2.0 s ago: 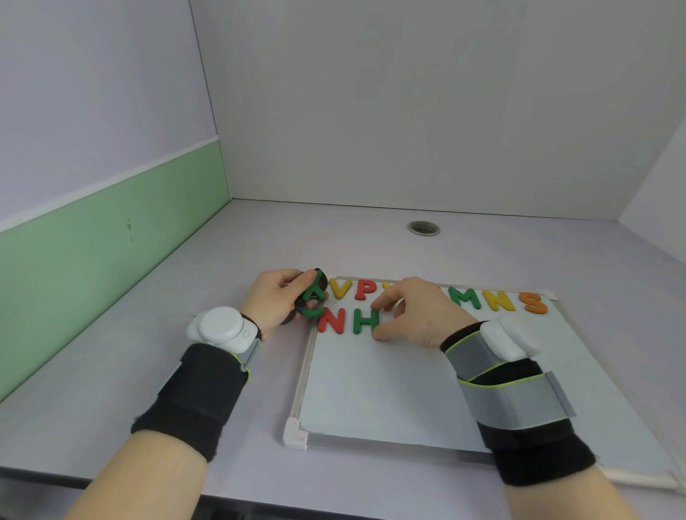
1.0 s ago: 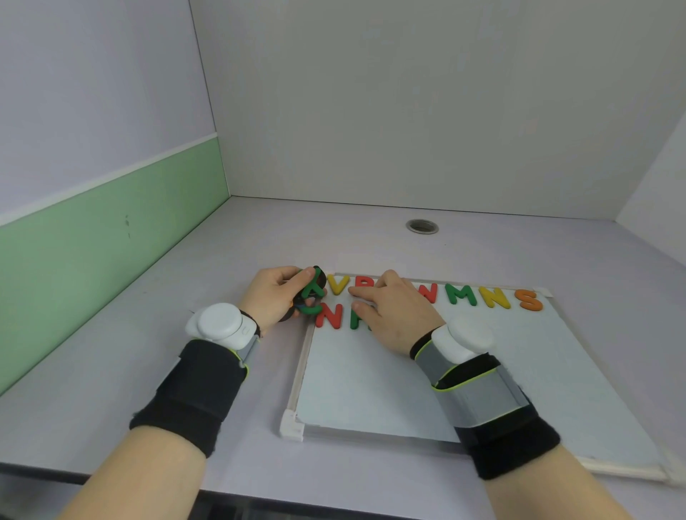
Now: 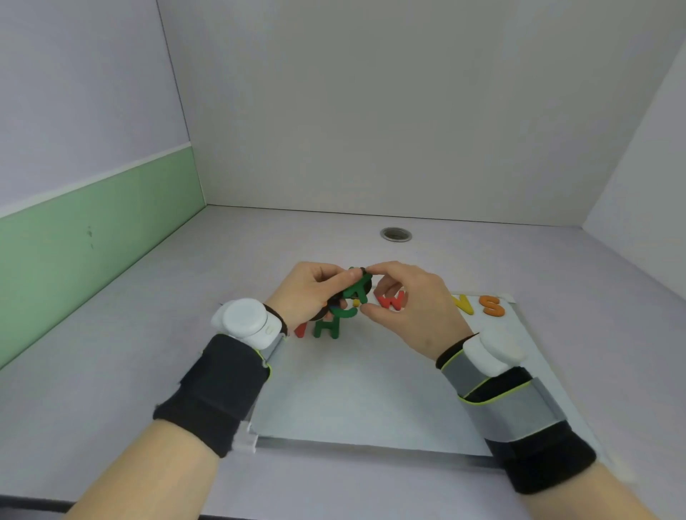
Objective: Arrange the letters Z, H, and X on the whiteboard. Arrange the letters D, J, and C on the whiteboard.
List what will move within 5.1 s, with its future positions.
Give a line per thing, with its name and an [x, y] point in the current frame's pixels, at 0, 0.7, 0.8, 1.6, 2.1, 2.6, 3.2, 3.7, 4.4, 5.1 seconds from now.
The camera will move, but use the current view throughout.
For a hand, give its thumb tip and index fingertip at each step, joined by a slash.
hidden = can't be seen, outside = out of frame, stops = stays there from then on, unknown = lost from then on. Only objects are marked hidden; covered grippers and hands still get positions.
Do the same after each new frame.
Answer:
green letter X: [357, 287] [369, 324] [369, 322] [362, 326] stops
yellow letter D: [364, 277] [335, 270] [336, 268] [336, 269] [360, 287] [378, 290] [393, 326] stops
green letter C: [343, 310] [326, 300] [326, 299] [327, 300] [336, 318] [338, 320] [335, 315] [334, 314] [334, 314] [336, 309]
left hand: [357, 267]/[363, 287] [329, 258]/[340, 268] [329, 258]/[339, 267] [330, 259]/[341, 270] [356, 278]/[359, 289] [362, 284]/[363, 293] [355, 281]/[354, 288] [354, 280]/[354, 288] [345, 273]/[352, 285] [347, 268]/[355, 280]
right hand: [359, 300]/[362, 268] [375, 332]/[370, 305] [374, 330]/[370, 304] [366, 329]/[365, 308] [366, 298]/[370, 278] [386, 286]/[393, 287] [394, 337]/[397, 328] [384, 341]/[382, 314] [388, 333]/[387, 312] [385, 331]/[384, 308]

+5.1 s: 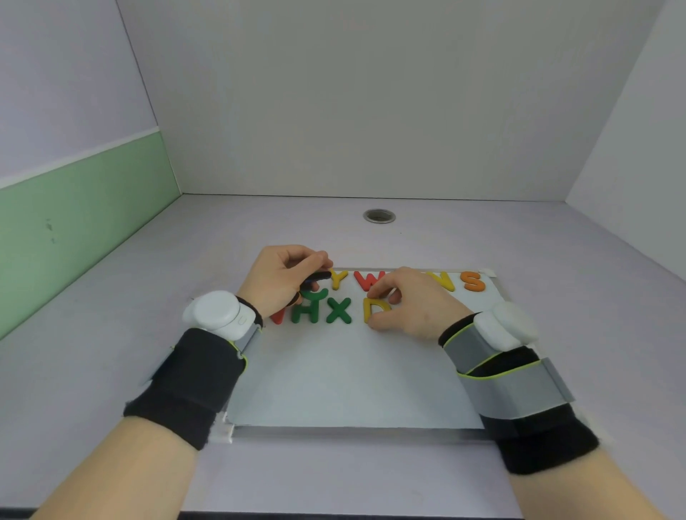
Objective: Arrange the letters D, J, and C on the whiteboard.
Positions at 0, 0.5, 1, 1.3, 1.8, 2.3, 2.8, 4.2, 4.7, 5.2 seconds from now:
blue letter J: hidden hidden hidden hidden [402, 278] [421, 270] [411, 275] [408, 305] stops
green letter C: [314, 294] [382, 276] [390, 289] [390, 296] [392, 302] [392, 300] [383, 289] [377, 287] [383, 285] [396, 284]
left hand: [323, 250]/[332, 263] [385, 228]/[391, 248] [399, 244]/[405, 260] [398, 254]/[404, 267] [403, 256]/[407, 262] [420, 276]/[409, 273] [389, 255]/[398, 259] [377, 251]/[384, 254] [390, 253]/[396, 257] [396, 251]/[398, 261]
right hand: [365, 314]/[364, 290] [366, 304]/[371, 284] [405, 266]/[408, 268] [416, 263]/[416, 259] [411, 275]/[408, 269] [429, 260]/[421, 261] [426, 263]/[420, 263] [398, 310]/[400, 285] [390, 294]/[402, 272] [405, 296]/[409, 286]

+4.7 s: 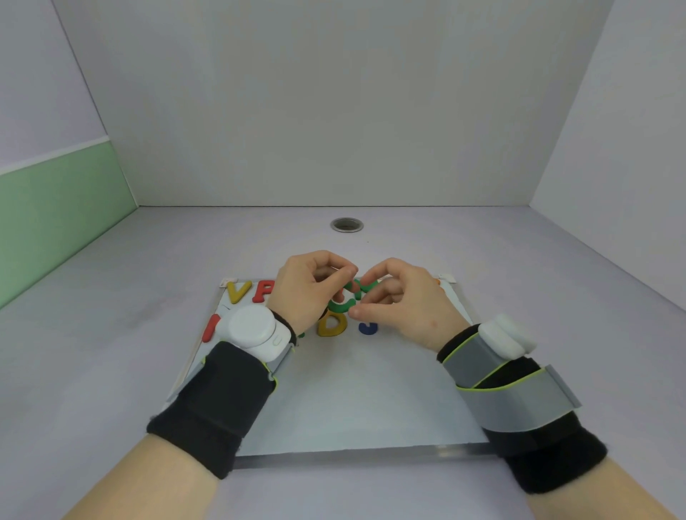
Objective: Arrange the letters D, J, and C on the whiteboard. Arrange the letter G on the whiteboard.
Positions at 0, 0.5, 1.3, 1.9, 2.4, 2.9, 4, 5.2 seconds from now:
green letter C: [342, 300] [354, 299] [406, 320] stops
orange letter G: hidden hidden hidden hidden hidden hidden [343, 296] [380, 290]
left hand: [349, 266]/[355, 270] [354, 264]/[357, 274] [342, 256]/[352, 278] [342, 254]/[353, 279] [344, 255]/[354, 277] [344, 256]/[354, 278] [343, 249]/[361, 260] [373, 287]/[371, 263]
right hand: [347, 310]/[360, 285] [364, 310]/[367, 300] [408, 325]/[413, 319] [402, 329]/[395, 304] [375, 321]/[381, 291] [359, 326]/[364, 304] [359, 303]/[355, 301] [372, 301]/[378, 272]

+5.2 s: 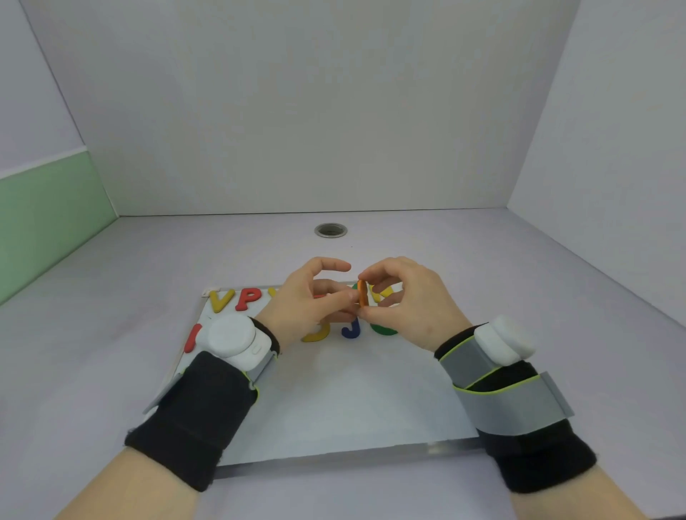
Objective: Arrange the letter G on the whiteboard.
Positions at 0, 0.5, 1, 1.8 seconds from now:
orange letter G: [362, 294] [398, 297] [421, 316] [421, 319]
left hand: [355, 291]/[353, 268] [346, 289]/[347, 272] [343, 286]/[348, 277] [345, 287]/[350, 282]
right hand: [354, 305]/[359, 276] [392, 309]/[385, 284] [420, 320]/[411, 299] [417, 318]/[409, 297]

